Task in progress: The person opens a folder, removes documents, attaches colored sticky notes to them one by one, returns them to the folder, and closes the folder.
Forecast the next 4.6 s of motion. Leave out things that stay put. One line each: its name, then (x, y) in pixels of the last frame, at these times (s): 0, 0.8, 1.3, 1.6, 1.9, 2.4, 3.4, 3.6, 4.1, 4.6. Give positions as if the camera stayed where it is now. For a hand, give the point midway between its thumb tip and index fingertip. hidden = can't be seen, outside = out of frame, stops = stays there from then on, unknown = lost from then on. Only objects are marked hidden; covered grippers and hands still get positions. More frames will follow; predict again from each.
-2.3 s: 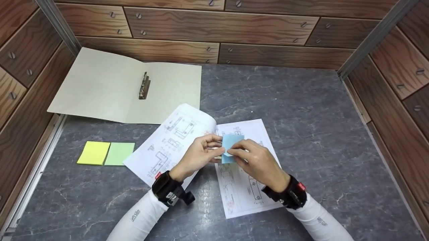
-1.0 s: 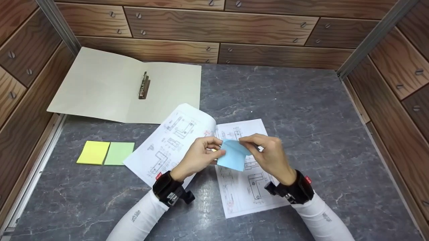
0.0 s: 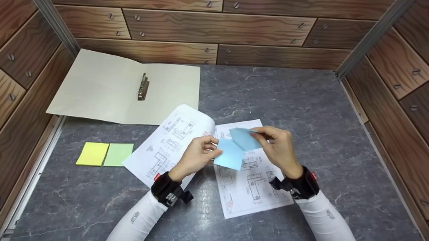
blue sticky note pad: (229, 155) (223, 151) (190, 153) (169, 158) (139, 164) (110, 177) (97, 183) stops
single blue sticky note: (245, 139) (255, 129) (255, 133) (257, 136) (261, 138) (260, 139) (258, 141) (257, 140) (254, 141) (250, 145)
left hand: (227, 151) (221, 149) (189, 151) (167, 156) (138, 163) (111, 173) (98, 176) (119, 169) (169, 166) (184, 172)
right hand: (256, 136) (266, 130) (267, 137) (269, 140) (272, 142) (272, 143) (269, 145) (268, 144) (267, 147) (259, 151)

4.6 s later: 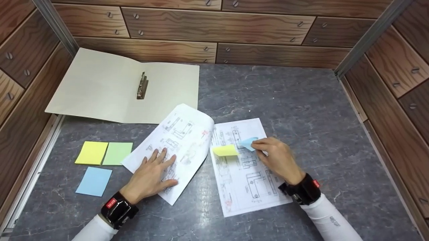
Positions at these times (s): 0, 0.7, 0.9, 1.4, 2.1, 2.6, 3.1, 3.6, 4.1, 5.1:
single blue sticky note: (249, 143) (247, 145) (246, 146) (246, 146) (245, 147) (245, 147) (246, 149) (246, 150) (245, 152) (248, 154)
right hand: (258, 150) (255, 151) (254, 151) (254, 151) (253, 152) (253, 153) (251, 160) (250, 162) (249, 161) (249, 158)

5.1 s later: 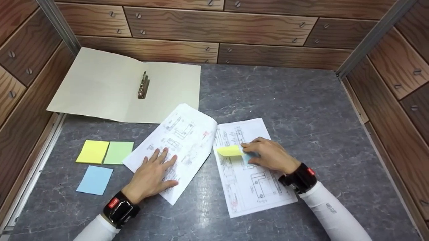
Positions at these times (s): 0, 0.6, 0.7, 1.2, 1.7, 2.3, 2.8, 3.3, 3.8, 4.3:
right hand: (250, 159) (254, 158) (254, 158) (258, 159) (259, 159) (259, 159) (258, 157) (246, 151) (240, 159) (240, 161)

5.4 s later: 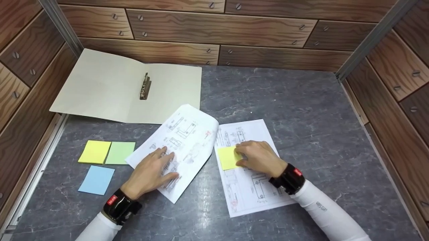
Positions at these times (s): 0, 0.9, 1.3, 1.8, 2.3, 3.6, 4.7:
left hand: (182, 166) (160, 151) (164, 149) (169, 149) (172, 144) (173, 146) (178, 149)
right hand: (242, 162) (278, 147) (282, 154) stops

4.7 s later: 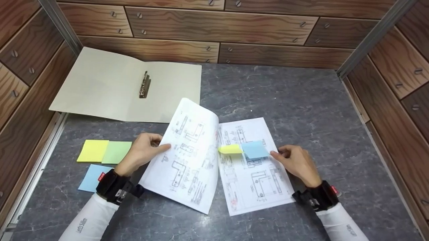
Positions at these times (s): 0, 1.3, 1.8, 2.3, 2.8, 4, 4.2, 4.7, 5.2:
single blue sticky note: (255, 150) (253, 152) (250, 151) (244, 152) (240, 154) (242, 161) hidden hidden hidden
stapled technical drawing sheets: (219, 159) (235, 162) (239, 165) (238, 166) (230, 167) stops
left hand: (178, 147) (215, 151) (224, 154) (230, 157) (235, 159) (245, 165) (245, 167) (238, 172) (217, 173)
right hand: (280, 153) (278, 157) (275, 156) (268, 156) (262, 158) (249, 149) (249, 149) (252, 153) (258, 157)

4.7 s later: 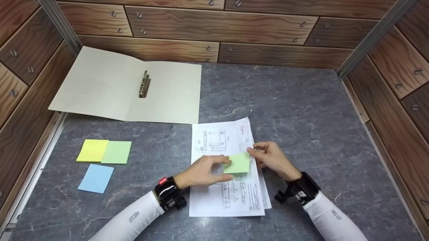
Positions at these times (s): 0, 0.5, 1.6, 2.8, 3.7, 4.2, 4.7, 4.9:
left hand: (238, 172) (217, 173) unknown
right hand: (252, 153) (258, 157) (250, 155) (255, 165) (260, 158) (265, 155) (264, 156) (261, 156)

